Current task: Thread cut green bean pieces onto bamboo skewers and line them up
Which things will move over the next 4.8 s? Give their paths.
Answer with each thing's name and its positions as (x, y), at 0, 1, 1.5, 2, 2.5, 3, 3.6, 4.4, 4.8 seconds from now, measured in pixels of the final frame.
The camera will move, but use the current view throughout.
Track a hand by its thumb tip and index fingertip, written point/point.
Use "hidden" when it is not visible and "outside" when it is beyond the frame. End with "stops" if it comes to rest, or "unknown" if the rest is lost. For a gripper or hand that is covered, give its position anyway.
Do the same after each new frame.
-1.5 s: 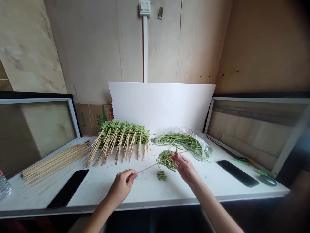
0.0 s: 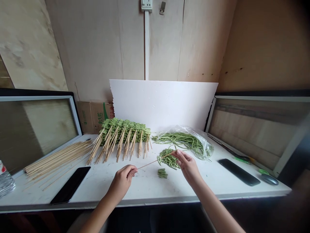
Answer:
cut green bean piece: (175, 150) (163, 161) (158, 158) (158, 158) (158, 158) (158, 158) stops
cut green bean piece: hidden hidden hidden (163, 171) (174, 154) (175, 153) (175, 153) (175, 157) (173, 156)
left hand: (135, 170)/(136, 173) (135, 170)/(137, 175) (134, 169)/(136, 174) (134, 169)/(135, 174) (134, 169)/(135, 174) (134, 169)/(136, 174) (134, 169)/(135, 173) (129, 170)/(133, 172) (129, 170)/(133, 172)
right hand: (178, 152)/(176, 152) (164, 161)/(162, 161) (164, 169)/(160, 169) (165, 169)/(163, 171) (177, 153)/(174, 154) (176, 153)/(173, 153) (176, 153)/(174, 154) (175, 155)/(174, 157) (174, 155)/(172, 156)

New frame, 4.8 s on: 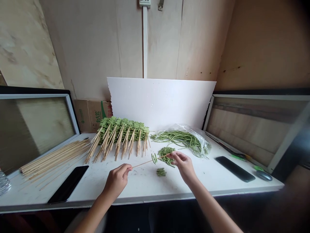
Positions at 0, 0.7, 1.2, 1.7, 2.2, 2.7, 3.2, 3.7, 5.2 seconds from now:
cut green bean piece: (172, 154) (175, 153) (171, 154) (171, 152) (173, 151) (172, 152) (171, 153) (174, 151) (174, 147)
right hand: (173, 153)/(171, 154) (176, 151)/(174, 152) (172, 153)/(170, 155) (173, 153)/(170, 152) (174, 152)/(172, 152) (174, 152)/(172, 153) (172, 153)/(171, 153) (174, 152)/(175, 150) (177, 149)/(174, 149)

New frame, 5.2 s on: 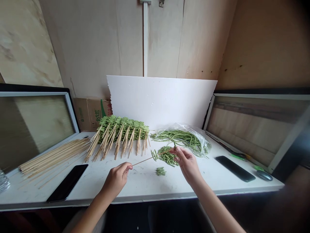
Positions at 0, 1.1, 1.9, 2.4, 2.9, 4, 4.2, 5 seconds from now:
bamboo skewer: (144, 161) (144, 162) (145, 163) (143, 162) (143, 164) (142, 165) (142, 165) (145, 167)
cut green bean piece: (155, 154) (155, 156) (156, 158) (154, 158) (153, 160) (151, 161) (152, 161) hidden
cut green bean piece: (174, 146) (173, 149) (173, 149) (171, 151) (169, 153) (167, 155) (166, 155) (159, 161)
left hand: (128, 167)/(131, 170) (125, 169)/(131, 170) (131, 168)/(133, 172) (127, 168)/(132, 170) (127, 168)/(131, 172) (121, 172)/(129, 173) (121, 172)/(129, 172) (129, 172)/(135, 174)
right hand: (177, 148)/(174, 148) (174, 151)/(171, 151) (174, 151)/(171, 151) (172, 153)/(169, 153) (171, 155)/(168, 155) (168, 158)/(165, 159) (168, 158)/(165, 159) (160, 164)/(158, 165)

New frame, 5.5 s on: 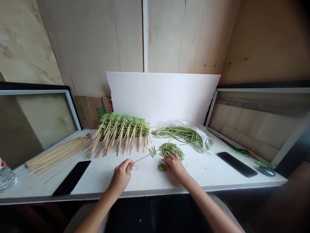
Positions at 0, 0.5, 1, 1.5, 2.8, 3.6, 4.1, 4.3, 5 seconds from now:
cut green bean piece: hidden (166, 160) (173, 148) (173, 149) (173, 151) (162, 154) (171, 149) (174, 145) (173, 147)
right hand: (165, 162)/(161, 161) (164, 159)/(165, 161) (175, 147)/(172, 149) (174, 147)/(171, 148) (173, 149)/(171, 149) (163, 155)/(161, 156) (172, 149)/(171, 147) (176, 147)/(174, 146) (174, 148)/(172, 148)

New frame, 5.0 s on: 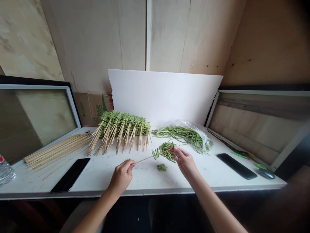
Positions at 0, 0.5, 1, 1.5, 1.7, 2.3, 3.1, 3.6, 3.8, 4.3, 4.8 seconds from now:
cut green bean piece: (173, 147) (171, 149) (162, 154) (156, 149) (156, 149) hidden hidden hidden hidden hidden hidden
cut green bean piece: hidden hidden hidden hidden (163, 167) (169, 154) (172, 150) (171, 151) (172, 150) (171, 151) (164, 154)
right hand: (175, 147)/(172, 147) (173, 149)/(171, 149) (164, 156)/(162, 158) (162, 164)/(160, 164) (162, 164)/(161, 167) (171, 153)/(170, 152) (174, 149)/(171, 149) (173, 149)/(170, 151) (173, 149)/(171, 150) (173, 149)/(170, 151) (167, 155)/(164, 155)

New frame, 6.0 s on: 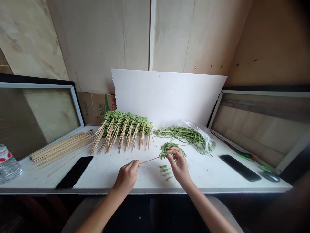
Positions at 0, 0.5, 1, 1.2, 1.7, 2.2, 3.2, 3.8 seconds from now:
bamboo skewer: (150, 160) (148, 158) (148, 159) (147, 159) (147, 159) (147, 160) (144, 157) (144, 157)
cut green bean piece: (168, 153) (165, 154) (165, 155) (164, 155) (164, 155) (164, 157) (159, 153) (159, 153)
cut green bean piece: (165, 170) (165, 170) (165, 170) (165, 170) (165, 170) (165, 170) (165, 170) (174, 152)
left hand: (133, 167)/(140, 168) (131, 166)/(137, 167) (130, 166)/(136, 167) (129, 167)/(136, 167) (130, 165)/(137, 167) (131, 165)/(137, 167) (129, 164)/(134, 164) (130, 163)/(135, 164)
right hand: (169, 154)/(167, 154) (165, 158)/(165, 156) (166, 158)/(165, 157) (166, 158)/(165, 154) (166, 158)/(165, 155) (165, 162)/(165, 159) (167, 169)/(167, 167) (174, 153)/(173, 150)

